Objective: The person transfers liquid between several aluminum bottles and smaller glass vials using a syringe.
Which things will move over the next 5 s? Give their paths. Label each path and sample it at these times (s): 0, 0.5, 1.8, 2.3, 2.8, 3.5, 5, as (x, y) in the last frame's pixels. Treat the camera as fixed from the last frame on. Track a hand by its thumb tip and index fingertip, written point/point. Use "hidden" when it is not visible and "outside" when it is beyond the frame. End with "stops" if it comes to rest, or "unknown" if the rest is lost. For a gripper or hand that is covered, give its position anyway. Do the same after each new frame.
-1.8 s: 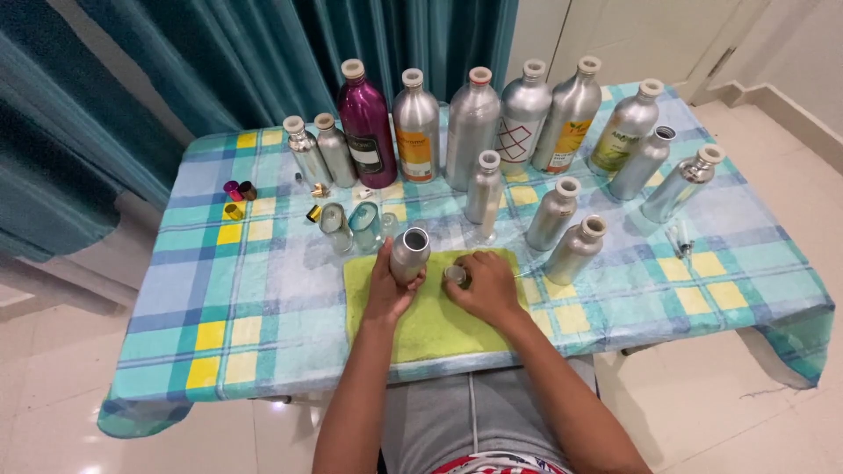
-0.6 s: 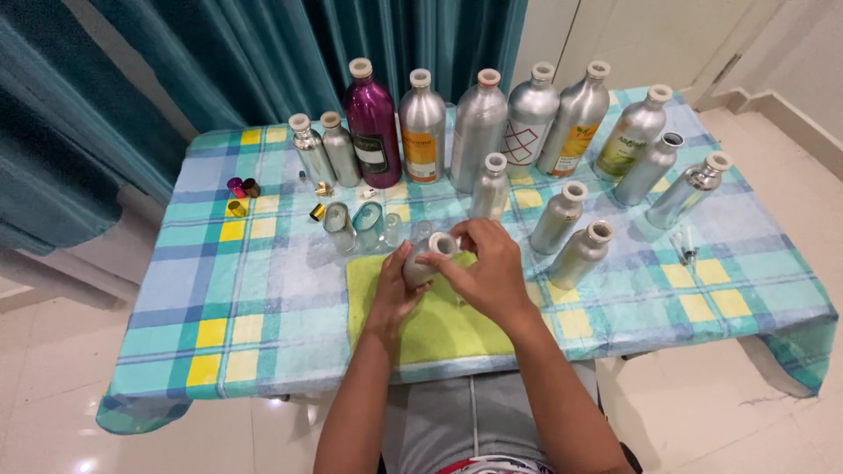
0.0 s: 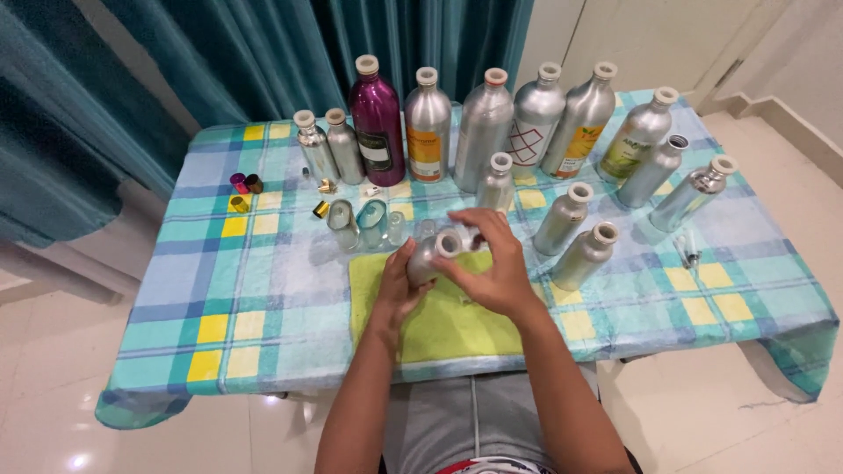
small aluminum bottle: (429, 258) (431, 260) (419, 257) (414, 260) (549, 139) (546, 193) (547, 191)
small aluminum bottle: (495, 186) (495, 186) (495, 186) (495, 186) (495, 186) (495, 186) (437, 208)
white plastic bottle stopper: (448, 242) (448, 249) (428, 240) (423, 237) (574, 88) (566, 158) (561, 163)
white plastic bottle stopper: (501, 161) (501, 161) (501, 161) (501, 161) (501, 161) (501, 161) (454, 159)
left hand: (414, 236)/(421, 253) (414, 237)/(420, 255) (405, 232)/(417, 250) (359, 238)/(411, 236) (368, 239)/(421, 245) (373, 237)/(418, 241) (403, 239)/(420, 234)
right hand: (431, 262)/(449, 216) (433, 261)/(446, 232) (424, 252)/(431, 225) (414, 255)/(417, 222) (543, 107)/(566, 85) (551, 170)/(563, 149) (441, 177)/(433, 153)

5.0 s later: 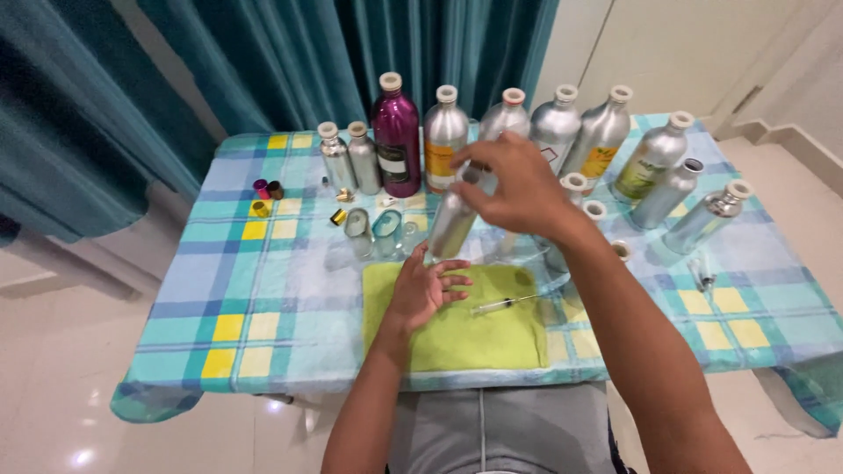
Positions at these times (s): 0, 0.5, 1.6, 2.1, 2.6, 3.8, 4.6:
small aluminum bottle: (453, 217) (434, 249) (430, 255) (422, 254) stops
white plastic bottle stopper: (472, 171) (445, 224) (439, 225) (429, 227) (430, 224) (422, 242) (425, 228)
left hand: (417, 248)/(434, 244) (413, 238)/(440, 265) (407, 245)/(437, 251) (401, 248)/(425, 251) (402, 246)/(434, 250) (398, 250)/(418, 254) (383, 240)/(426, 246)
right hand: (459, 189)/(451, 165) (417, 347)/(435, 296) outside outside outside (413, 259)/(432, 239) (417, 244)/(422, 224)

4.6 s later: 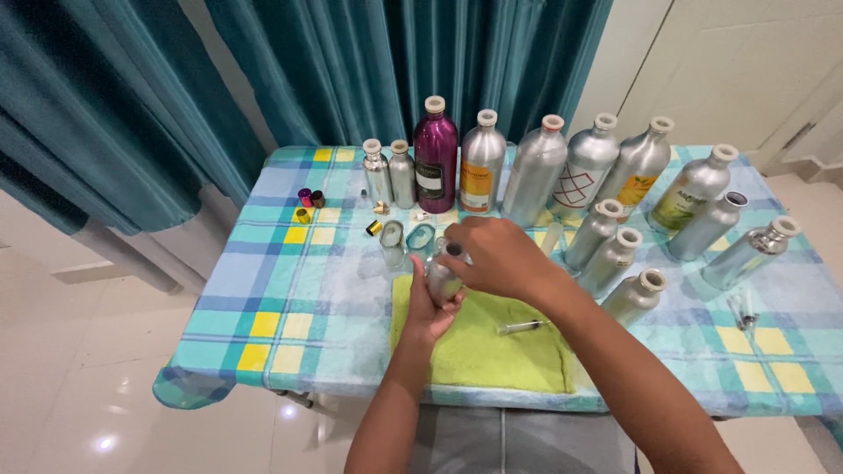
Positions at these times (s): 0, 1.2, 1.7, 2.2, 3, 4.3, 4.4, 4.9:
small aluminum bottle: (445, 274) (441, 274) (442, 277) (445, 278) (447, 275) (450, 287) (450, 292) (452, 298)
white plastic bottle stopper: (453, 249) (446, 249) (448, 251) (450, 254) (486, 251) (493, 304) stops
left hand: (411, 257)/(452, 266) (425, 252)/(453, 266) (427, 255)/(450, 269) (428, 255)/(454, 269) (431, 258)/(448, 268) (442, 261)/(454, 274) stops
right hand: (444, 263)/(450, 245) (446, 266)/(437, 238) (437, 263)/(447, 246) (451, 265)/(440, 251) (484, 268)/(475, 233) (502, 328)/(492, 311) (513, 338)/(498, 328) (513, 324)/(510, 312)

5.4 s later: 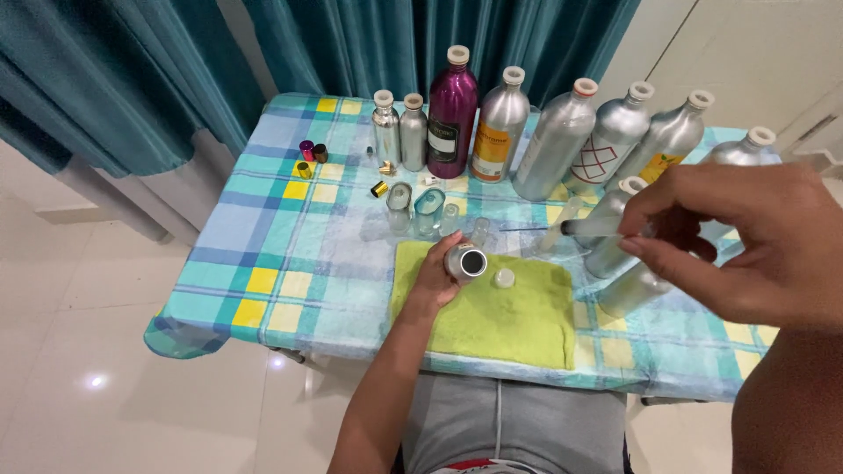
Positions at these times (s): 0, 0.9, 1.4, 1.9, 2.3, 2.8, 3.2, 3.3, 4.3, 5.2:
clear syringe with needle: (595, 228) (487, 239) (489, 235) (492, 234) (497, 232) (500, 231) (516, 192) (569, 144) (638, 145) (548, 181)
right hand: (625, 243)/(635, 246) (498, 241)/(496, 233) (491, 241)/(497, 239) (493, 243)/(499, 239) (497, 239)/(516, 232) (498, 236)/(508, 222) (510, 204)/(509, 187) (570, 142)/(559, 128) (660, 97)/(650, 126) (556, 168)/(543, 156)

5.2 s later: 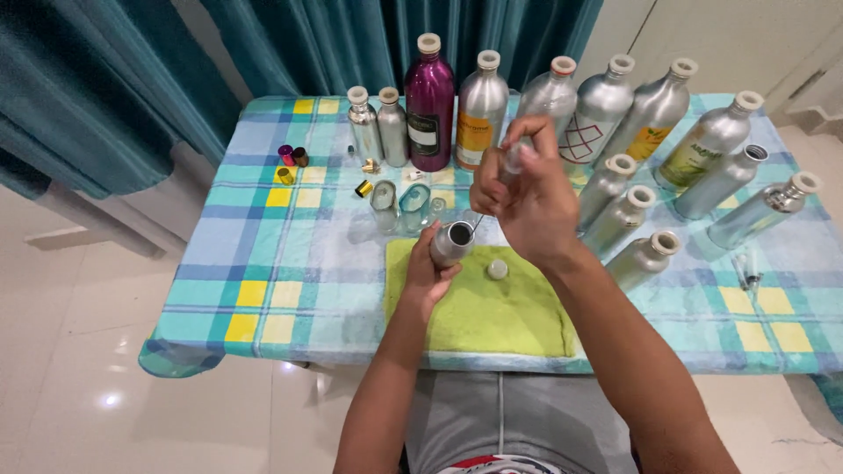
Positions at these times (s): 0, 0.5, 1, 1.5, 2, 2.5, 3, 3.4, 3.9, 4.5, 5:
clear syringe with needle: (508, 169) (473, 219) (478, 225) (478, 221) (499, 222) (639, 121) (652, 97) (616, 114) (608, 123) (523, 250) hidden
right hand: (522, 152)/(509, 141) (471, 225)/(478, 215) (475, 230)/(479, 225) (485, 226)/(495, 221) (505, 225)/(507, 216) (676, 84)/(645, 93) (704, 30)/(636, 112) (636, 74)/(616, 123) (618, 101)/(613, 127) (505, 246)/(503, 246) (485, 270)/(500, 250)

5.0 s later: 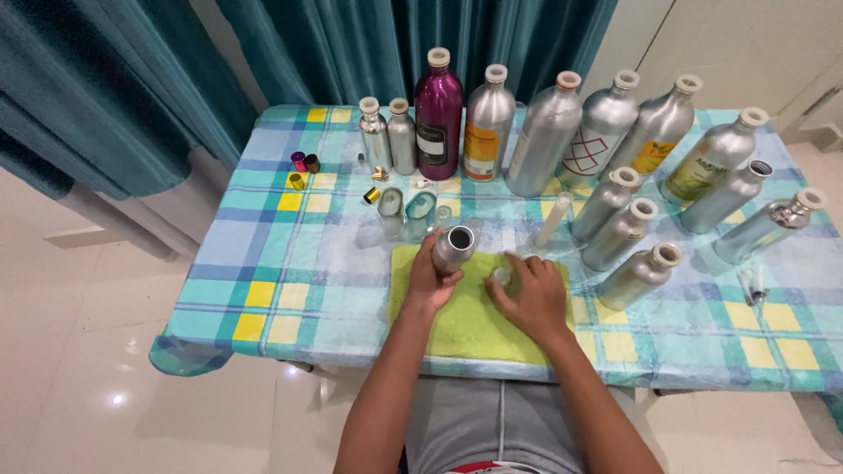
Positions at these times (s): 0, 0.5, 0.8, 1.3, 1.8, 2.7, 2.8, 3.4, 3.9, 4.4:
white plastic bottle stopper: (499, 276) (511, 275) (509, 243) (473, 239) (463, 240) (479, 228) (485, 229) (469, 235) stops
left hand: (440, 227)/(451, 235) (443, 227)/(453, 236) (443, 227)/(453, 239) (446, 231)/(457, 244) (446, 231)/(459, 244) (458, 240)/(462, 247) (459, 239)/(463, 248) (458, 239)/(460, 248) (464, 244)/(461, 254) (464, 237)/(463, 249)
right hand: (492, 280)/(508, 260) (505, 282)/(513, 272) (502, 251)/(501, 242) (468, 252)/(463, 253) (463, 249)/(464, 212) (464, 235)/(490, 215) (472, 232)/(496, 219) (461, 243)/(467, 217) (442, 252)/(487, 226) (460, 250)/(479, 225)

